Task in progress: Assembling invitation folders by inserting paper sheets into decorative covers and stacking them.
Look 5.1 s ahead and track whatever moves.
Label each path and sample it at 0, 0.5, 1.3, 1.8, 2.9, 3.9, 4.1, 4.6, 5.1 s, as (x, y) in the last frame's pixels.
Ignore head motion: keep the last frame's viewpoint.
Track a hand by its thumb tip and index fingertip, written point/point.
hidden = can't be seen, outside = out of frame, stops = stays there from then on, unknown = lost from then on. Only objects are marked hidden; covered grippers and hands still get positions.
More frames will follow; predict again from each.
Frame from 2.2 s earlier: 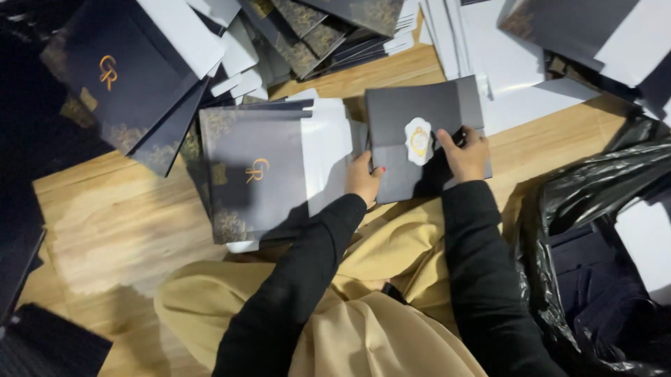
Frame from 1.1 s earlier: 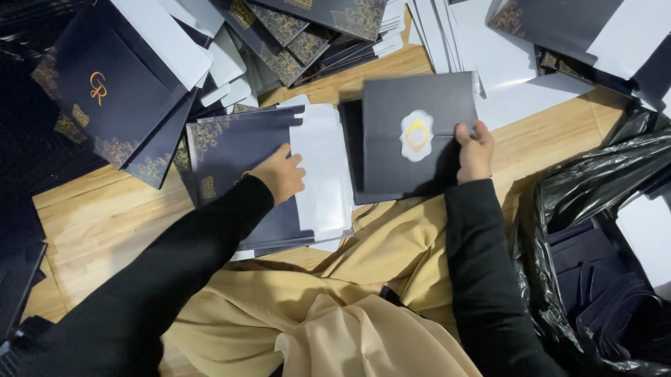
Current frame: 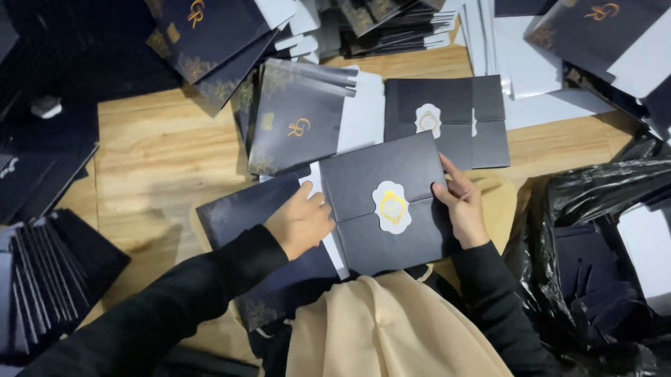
dark invitation card with white seal: (389, 205) (380, 207) (332, 216) (336, 218) (309, 207) (309, 191) hidden hidden hidden
navy sleeve with gold monogram: (270, 249) (265, 256) (232, 275) (237, 271) (264, 230) (279, 214) (242, 130) (208, 37) (208, 37)
navy sleeve with gold monogram: (309, 120) (309, 120) (309, 120) (309, 120) (309, 120) (309, 120) (309, 120) (309, 120) (322, 114)
left hand: (313, 245)/(316, 228) (313, 250)/(309, 233) (265, 216)/(246, 201) (256, 209)/(245, 205) (187, 239)/(195, 230) (220, 227)/(211, 215) (152, 140)/(128, 144) (339, 139)/(337, 129) (312, 134)/(275, 95)
right hand: (433, 182)/(441, 155) (429, 183)/(433, 155) (366, 185)/(364, 162) (373, 187)/(371, 164) (337, 181)/(336, 154) (311, 180)/(308, 168) (398, 126)/(392, 114) (472, 135)/(476, 134) (468, 126)/(484, 120)

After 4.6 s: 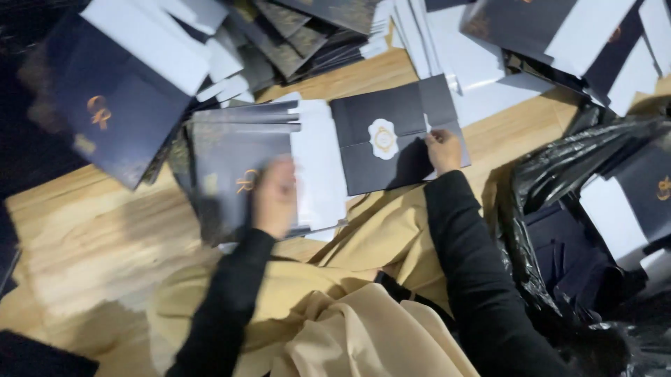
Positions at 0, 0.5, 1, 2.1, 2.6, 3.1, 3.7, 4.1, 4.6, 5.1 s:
dark invitation card with white seal: (383, 138) (383, 138) (383, 138) (383, 138) (383, 138) (383, 138) (377, 140) (415, 120) (394, 129) (375, 222)
navy sleeve with gold monogram: (257, 173) (265, 170) (249, 181) (460, 26) stops
navy sleeve with gold monogram: hidden hidden hidden (268, 172) (315, 147) (520, 52) stops
navy sleeve with gold monogram: hidden hidden hidden hidden hidden (270, 176) (270, 176) (270, 176) (256, 179) (259, 293)
left hand: (293, 180)/(288, 172) (263, 180)/(210, 153) (188, 222)/(178, 216) (225, 203)/(205, 202) (268, 213)/(261, 206) (228, 211)/(215, 200) (359, 185)/(346, 174) (282, 200)/(312, 185) (286, 190)/(297, 191) (314, 276)/(312, 279)
right hand: (428, 134)/(431, 131) (422, 131)/(436, 122) (346, 226)/(348, 215) (376, 164)/(381, 151) (341, 211)/(350, 227) (440, 113)/(444, 107) (412, 128)/(421, 133) (454, 122)/(457, 121) (439, 121)/(455, 101) (422, 191)/(430, 163)

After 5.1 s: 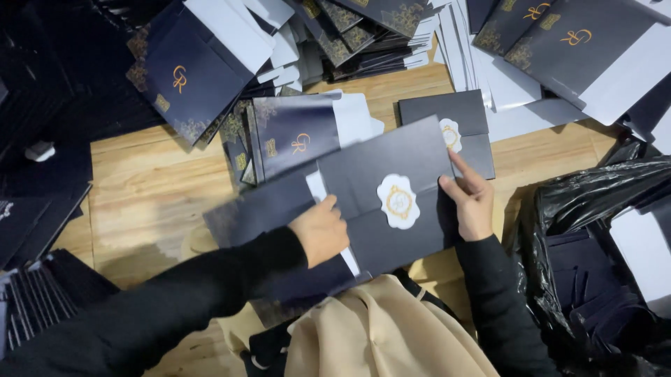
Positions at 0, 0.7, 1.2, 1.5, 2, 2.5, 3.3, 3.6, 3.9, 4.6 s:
dark invitation card with white seal: (393, 197) (329, 284) (321, 280) (301, 279) (311, 250) (310, 242) (287, 232) (307, 222) (323, 227) (260, 236)
navy sleeve with gold monogram: (278, 241) (278, 275) (239, 260) (238, 293) (238, 296) (238, 294) (229, 271) (232, 244) (240, 235) (248, 230)
left hand: (329, 236)/(327, 241) (319, 274)/(316, 259) (298, 252)/(289, 255) (286, 267)/(288, 272) (274, 272)/(288, 269) (285, 267)/(284, 270) (291, 239)/(283, 236) (301, 222)/(293, 223) (295, 229)/(299, 194) (192, 250)/(221, 259)
right hand: (443, 179)/(454, 153) (445, 204)/(452, 176) (413, 227)/(425, 187) (359, 203)/(377, 159) (290, 219)/(284, 207) (289, 227)/(284, 204) (387, 177)/(393, 164) (415, 158)/(422, 147) (414, 163)/(420, 152) (375, 162)/(382, 150)

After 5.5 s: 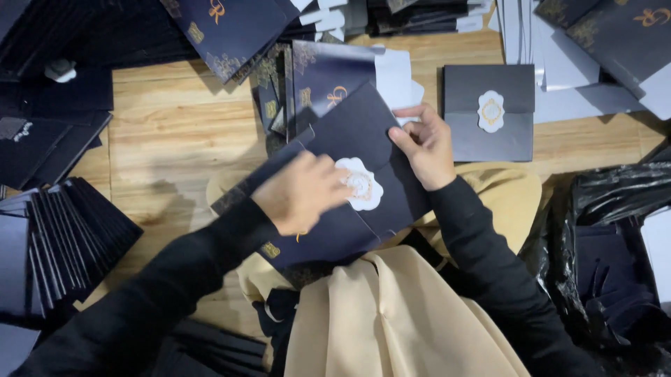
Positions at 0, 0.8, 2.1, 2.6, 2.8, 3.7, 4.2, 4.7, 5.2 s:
dark invitation card with white seal: (490, 111) (490, 111) (490, 111) (490, 111) (490, 111) (484, 109) (461, 114) (556, 66) (440, 190)
navy sleeve with gold monogram: (294, 215) (288, 216) (272, 186) (233, 142) outside outside stops
navy sleeve with gold monogram: (341, 73) (341, 73) (341, 73) (341, 73) (341, 73) (341, 73) (334, 100) (360, 94) (315, 221)
left hand: (314, 203)/(340, 192) (348, 217)/(358, 208) (219, 222)/(216, 213) (191, 158)/(186, 157) (160, 44)/(166, 72) (393, 138)/(414, 117) (336, 116)/(350, 116) (374, 116)/(374, 128) (353, 212)/(356, 215)
right hand: (393, 130)/(397, 115) (390, 136)/(396, 120) (325, 173)/(324, 156) (410, 122)/(405, 114) (522, 106)/(530, 103) (507, 106)/(534, 117) (484, 109)/(510, 109) (603, 81)/(656, 53) (490, 168)/(507, 135)

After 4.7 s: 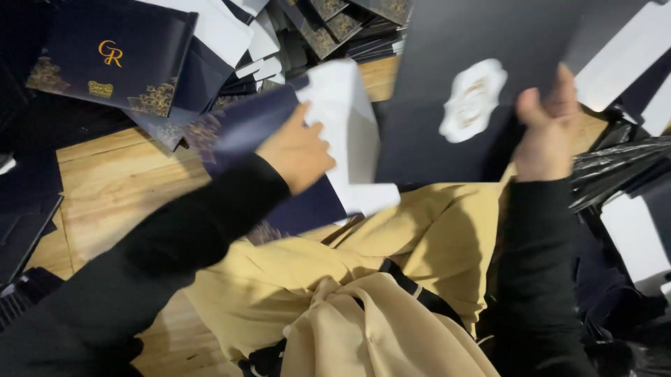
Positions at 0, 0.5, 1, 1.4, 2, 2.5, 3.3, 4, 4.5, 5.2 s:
dark invitation card with white seal: (474, 94) (394, 221) (397, 225) (394, 227) (393, 233) (397, 230) (376, 239) (345, 212) (350, 188) hidden
navy sleeve with gold monogram: (288, 157) (270, 281) (273, 294) (272, 297) (274, 295) (281, 281) (259, 305) (267, 242) (309, 241) (119, 84)
left hand: (315, 165)/(320, 174) (314, 260)/(318, 261) (298, 248)/(296, 257) (302, 256)/(294, 254) (303, 257)/(298, 254) (306, 258)/(302, 229) (292, 229)/(292, 215) (196, 272)/(207, 259) (246, 263)/(250, 251) (39, 155)/(32, 139)
right hand: (522, 97)/(562, 67) (439, 191)/(448, 158) (450, 193)/(456, 162) (452, 195)/(458, 162) (449, 200)/(453, 166) (450, 197)/(456, 165) (422, 205)/(426, 166) (401, 184)/(409, 154) (356, 210)/(367, 198) (466, 144)/(465, 135)

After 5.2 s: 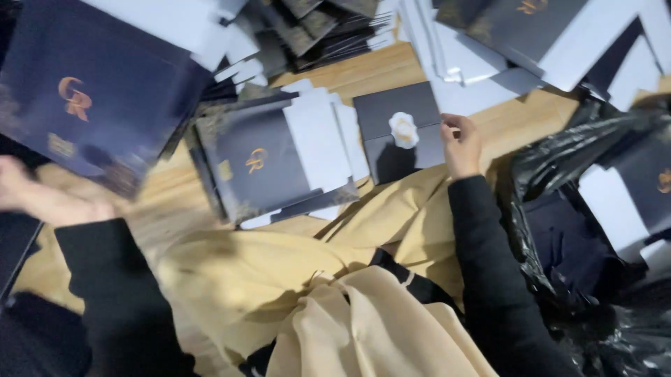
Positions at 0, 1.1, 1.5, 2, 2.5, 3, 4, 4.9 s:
dark invitation card with white seal: (403, 130) (405, 97) (442, 54) (414, 199) (399, 236) (394, 246) (342, 317) (313, 222)
navy sleeve with gold monogram: (94, 89) (113, 86) stops
navy sleeve with gold monogram: (270, 157) (276, 129) (281, 125) (283, 235) (282, 286) (274, 310) (247, 343) (258, 304)
left hand: (15, 163)/(8, 148) (291, 169)/(307, 159) (290, 149)/(292, 155) (322, 205)/(322, 208) (322, 269)/(333, 245) (315, 200)/(303, 184) (308, 206)/(301, 194) (248, 255)/(224, 237)
right hand: (444, 127)/(442, 119) (433, 106)/(440, 109) (484, 85)/(493, 75) (443, 143)/(458, 108) (446, 179)/(453, 149) (453, 183)/(460, 152) (413, 206)/(420, 167) (345, 213)/(347, 188)

